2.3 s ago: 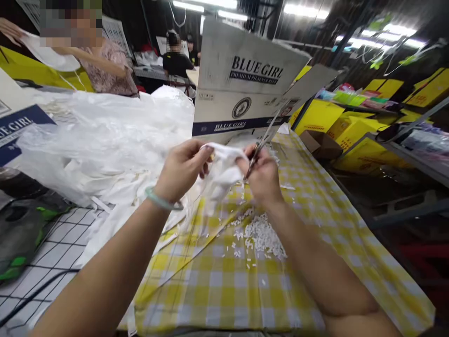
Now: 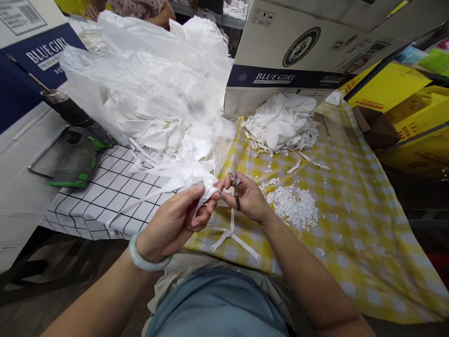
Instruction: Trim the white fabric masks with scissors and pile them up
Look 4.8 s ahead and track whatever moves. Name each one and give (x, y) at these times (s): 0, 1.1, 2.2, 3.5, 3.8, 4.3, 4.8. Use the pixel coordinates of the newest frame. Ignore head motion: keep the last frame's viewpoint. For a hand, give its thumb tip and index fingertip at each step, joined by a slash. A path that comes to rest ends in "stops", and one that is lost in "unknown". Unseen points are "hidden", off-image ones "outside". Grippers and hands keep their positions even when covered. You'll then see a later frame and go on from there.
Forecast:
metal scissors: (234, 187) (269, 221) (272, 224) (247, 203) (255, 225) (226, 204) (238, 205)
white fabric mask: (199, 182) (228, 189) (232, 189) (193, 194) (198, 193) (199, 191) (198, 181)
left hand: (210, 188)/(219, 201) (264, 207)/(264, 221) (270, 211)/(272, 224) unknown
right hand: (221, 195)/(232, 187) (256, 231)/(275, 234) (263, 230)/(281, 241) (231, 209)/(239, 207) (236, 235)/(244, 230) (213, 206)/(216, 201) (218, 214)/(224, 213)

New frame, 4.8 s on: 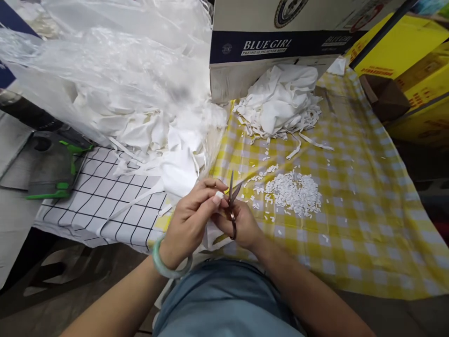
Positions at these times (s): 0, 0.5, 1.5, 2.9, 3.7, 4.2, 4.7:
metal scissors: (231, 202) (254, 211) (263, 214) (312, 113) (228, 181) (213, 179) (219, 234)
white fabric mask: (182, 180) (190, 187) (193, 193) (278, 89) stops
white fabric mask: hidden hidden hidden hidden (180, 137) (182, 173) (186, 241)
left hand: (220, 196)/(227, 209) (245, 198)/(250, 212) (258, 204)/(263, 217) (182, 136)/(174, 134) (190, 157)/(191, 165) (206, 197)/(211, 208) (138, 273)/(138, 252)
right hand: (208, 215)/(216, 212) (240, 227)/(261, 224) (255, 221)/(274, 232) (286, 110)/(308, 102) (208, 192)/(219, 182) (190, 195)/(190, 176) (188, 240)/(192, 228)

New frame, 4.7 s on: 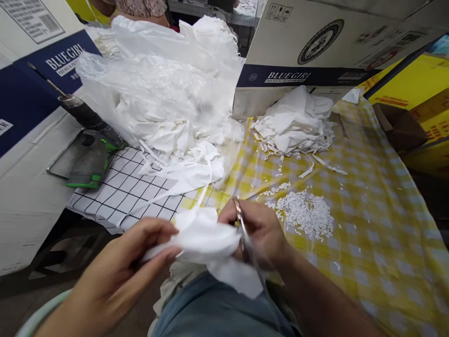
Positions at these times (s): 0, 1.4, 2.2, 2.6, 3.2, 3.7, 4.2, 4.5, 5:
metal scissors: (246, 239) (264, 223) (266, 228) (269, 228) (297, 246) (289, 241) (252, 201) (240, 200) (256, 226)
white fabric mask: (210, 242) (231, 254) (232, 261) (233, 263) (215, 243) (232, 247) (229, 214) (218, 245) (229, 241)
left hand: (163, 266)/(165, 246) (254, 206)/(258, 219) (260, 215)/(265, 223) (266, 216)/(269, 228) (292, 242)/(294, 253) (211, 221)/(213, 225) (211, 215)/(208, 229) (234, 203)/(239, 219) (243, 210)/(249, 218)
right hand: (218, 240)/(221, 230) (251, 238)/(268, 238) (251, 240)/(272, 245) (255, 241)/(279, 248) (272, 246)/(270, 231) (263, 231)/(265, 222) (231, 214)/(232, 205) (220, 217)/(223, 218) (238, 242)/(259, 246)

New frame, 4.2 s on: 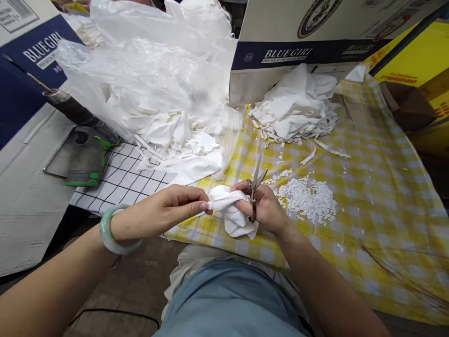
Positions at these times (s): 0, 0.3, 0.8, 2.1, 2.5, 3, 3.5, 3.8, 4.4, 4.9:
metal scissors: (253, 190) (240, 190) (258, 215) (259, 217) (275, 215) (225, 219) (331, 98) (264, 158) (215, 191) (242, 151)
white fabric mask: (232, 206) (224, 235) (237, 229) (241, 231) (247, 230) (208, 222) (282, 108) stops
white fabric mask: (194, 167) (194, 167) (194, 167) (194, 167) (194, 167) (194, 167) (194, 167) (194, 167) (193, 172) (219, 189)
left hand: (211, 205)/(210, 220) (234, 192)/(240, 208) (244, 199)/(250, 208) (252, 202)/(258, 214) (263, 201)/(266, 213) (204, 209)/(215, 203) (312, 105)/(304, 91) (270, 165)/(275, 162) (194, 192)/(191, 203) (199, 204)/(205, 208)
right hand: (232, 204)/(232, 195) (221, 208)/(224, 209) (241, 231)/(262, 234) (247, 229)/(267, 237) (261, 224)/(275, 237) (225, 222)/(223, 213) (314, 104)/(314, 109) (257, 175)/(253, 171) (206, 200)/(207, 184) (223, 177)/(229, 170)

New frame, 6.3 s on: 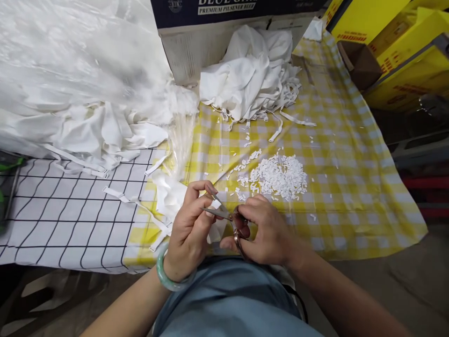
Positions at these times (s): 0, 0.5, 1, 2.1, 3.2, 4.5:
metal scissors: (231, 216) (231, 215) (260, 212) (238, 202) (200, 204) (219, 216)
white fabric mask: (174, 201) (174, 201) (187, 201) (206, 220) (179, 205) (181, 197)
left hand: (210, 207)/(219, 220) (215, 208)/(222, 221) (251, 195)/(252, 212) (150, 244)/(155, 243) (165, 236)/(181, 243) (200, 213)/(210, 230)
right hand: (218, 246)/(245, 235) (224, 237)/(246, 234) (252, 224)/(273, 234) (230, 211)/(230, 205) (167, 226)/(184, 218) (202, 239)/(231, 229)

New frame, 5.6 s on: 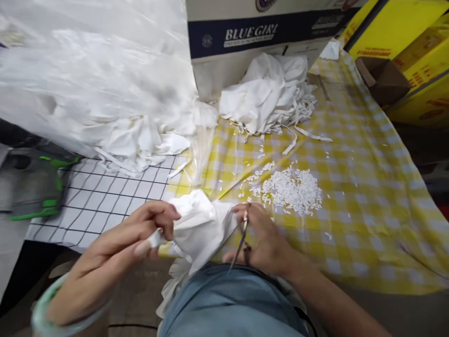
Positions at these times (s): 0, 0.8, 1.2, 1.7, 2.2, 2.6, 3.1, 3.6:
metal scissors: (242, 240) (344, 48) (219, 165) (243, 219) (229, 204) (182, 182) (231, 192) (244, 221)
white fabric mask: (200, 225) (258, 94) stops
white fabric mask: hidden hidden (154, 145) (186, 233) (184, 216) (174, 226) (197, 213) (217, 221)
left hand: (155, 233)/(157, 257) (221, 118)/(232, 110) (172, 163)/(180, 160) (209, 300)/(226, 295) (153, 171)/(164, 167) (160, 201)/(154, 206) (197, 232)/(213, 234) (220, 206)/(230, 221)
right hand: (225, 251)/(235, 222) (311, 53)/(327, 58) (208, 178)/(219, 168) (214, 229)/(231, 222) (215, 209)/(224, 203) (167, 193)/(171, 187) (206, 199)/(214, 195) (219, 234)/(231, 223)

